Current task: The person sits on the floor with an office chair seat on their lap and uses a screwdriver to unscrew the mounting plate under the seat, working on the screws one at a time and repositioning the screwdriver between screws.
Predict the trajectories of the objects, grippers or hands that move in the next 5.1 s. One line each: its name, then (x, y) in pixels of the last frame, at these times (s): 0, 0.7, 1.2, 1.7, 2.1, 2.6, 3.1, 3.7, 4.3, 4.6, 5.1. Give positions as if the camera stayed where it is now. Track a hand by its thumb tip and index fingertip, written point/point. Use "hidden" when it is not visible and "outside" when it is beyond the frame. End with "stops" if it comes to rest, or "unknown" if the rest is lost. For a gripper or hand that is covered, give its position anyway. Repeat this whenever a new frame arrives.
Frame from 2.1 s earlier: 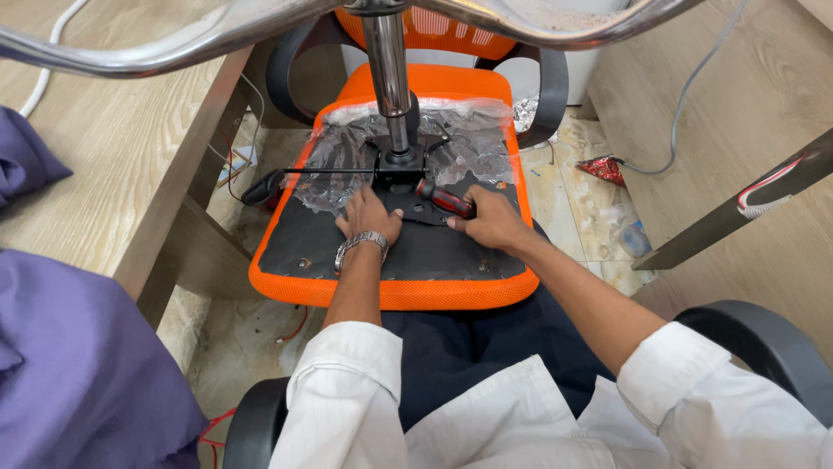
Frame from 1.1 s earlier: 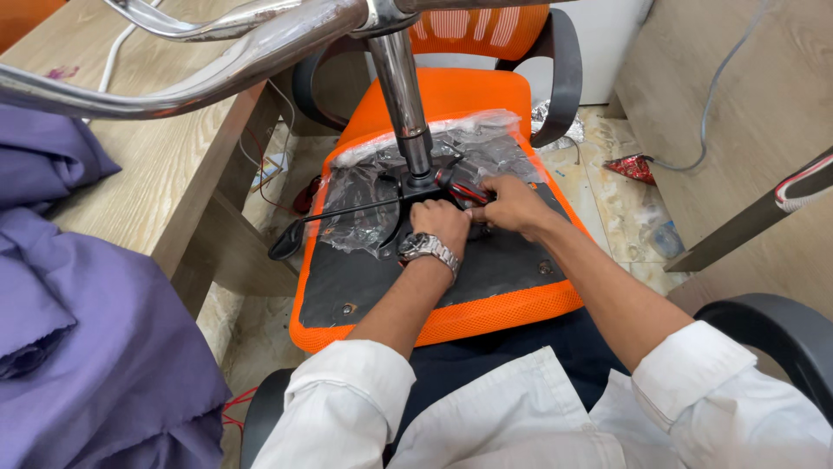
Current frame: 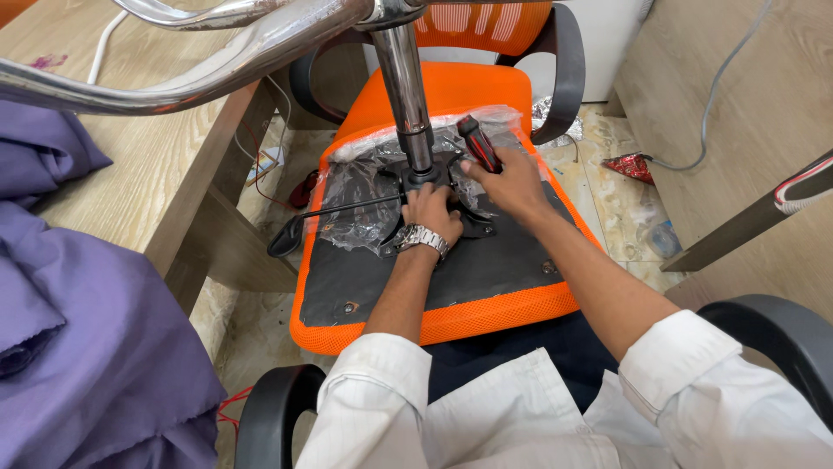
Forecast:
red and black screwdriver: (485, 154) (474, 196) (493, 140) (496, 135) (487, 138) (472, 141) (479, 143) (486, 141) (480, 143) (490, 137) (500, 137)
left hand: (453, 217)/(451, 198) (418, 216)/(403, 206) (486, 213)/(485, 202) (494, 213)/(490, 202) (493, 216)/(487, 206) (495, 218)/(483, 212) stops
right hand: (464, 168)/(484, 177) (465, 210)/(475, 206) (476, 148)/(471, 137) (487, 137)/(473, 130) (469, 140)/(485, 157) (460, 157)/(462, 137) (485, 164)/(473, 155) (489, 168)/(482, 161) (495, 156)/(481, 164) (493, 155)/(479, 156) (494, 158)/(485, 157)

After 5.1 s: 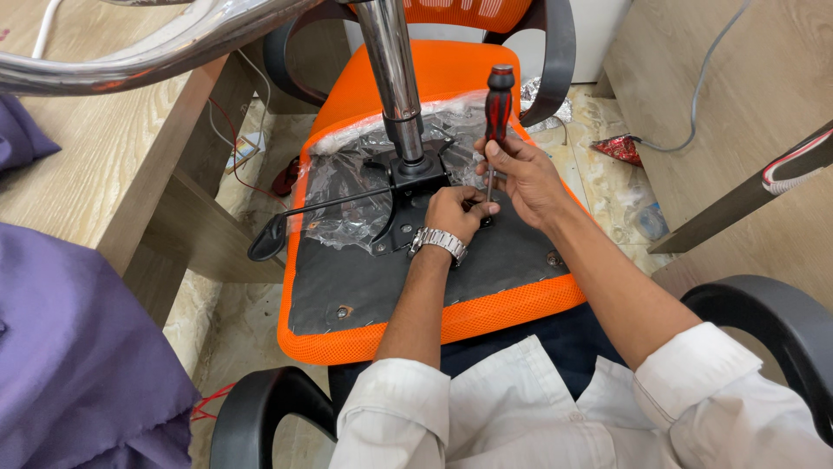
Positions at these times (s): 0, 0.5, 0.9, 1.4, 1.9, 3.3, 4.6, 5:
red and black screwdriver: (496, 124) (488, 122) (477, 125) (484, 123) (484, 125) (468, 128) (478, 126) (479, 124)

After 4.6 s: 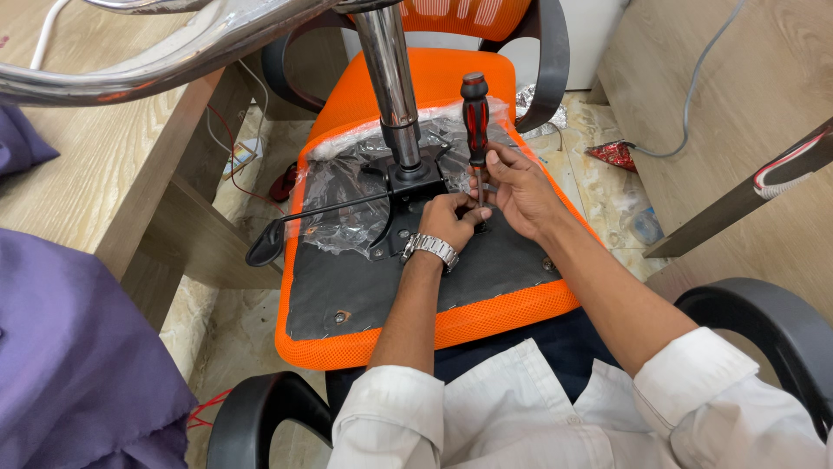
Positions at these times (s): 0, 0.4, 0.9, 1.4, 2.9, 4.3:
red and black screwdriver: (476, 133) (477, 131) (483, 131) (498, 126) (481, 130) (492, 127)

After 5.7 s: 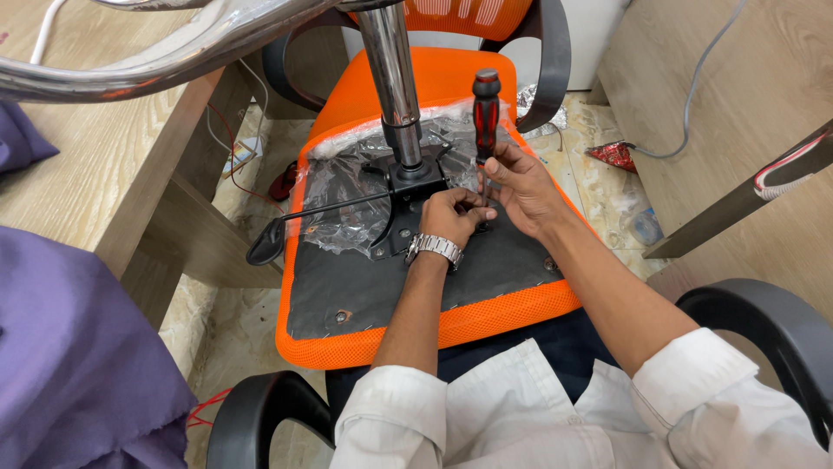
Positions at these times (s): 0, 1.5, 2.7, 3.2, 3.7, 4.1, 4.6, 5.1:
right hand: (491, 162)/(485, 152) (502, 151)/(479, 146) (496, 151)/(479, 153) (506, 146)/(481, 140) (507, 146)/(483, 152) (506, 144)/(487, 146) (490, 164)/(483, 149) (483, 167)/(492, 147)

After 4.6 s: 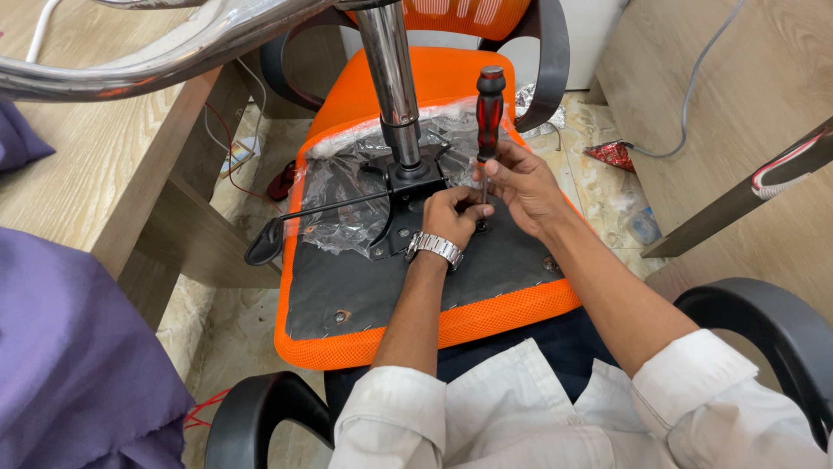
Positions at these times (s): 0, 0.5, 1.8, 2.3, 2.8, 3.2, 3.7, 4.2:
right hand: (490, 164)/(483, 148) (483, 166)/(492, 146) (508, 142)/(486, 138) (502, 148)/(489, 148) (503, 151)/(487, 157) (501, 160)/(493, 150) stops

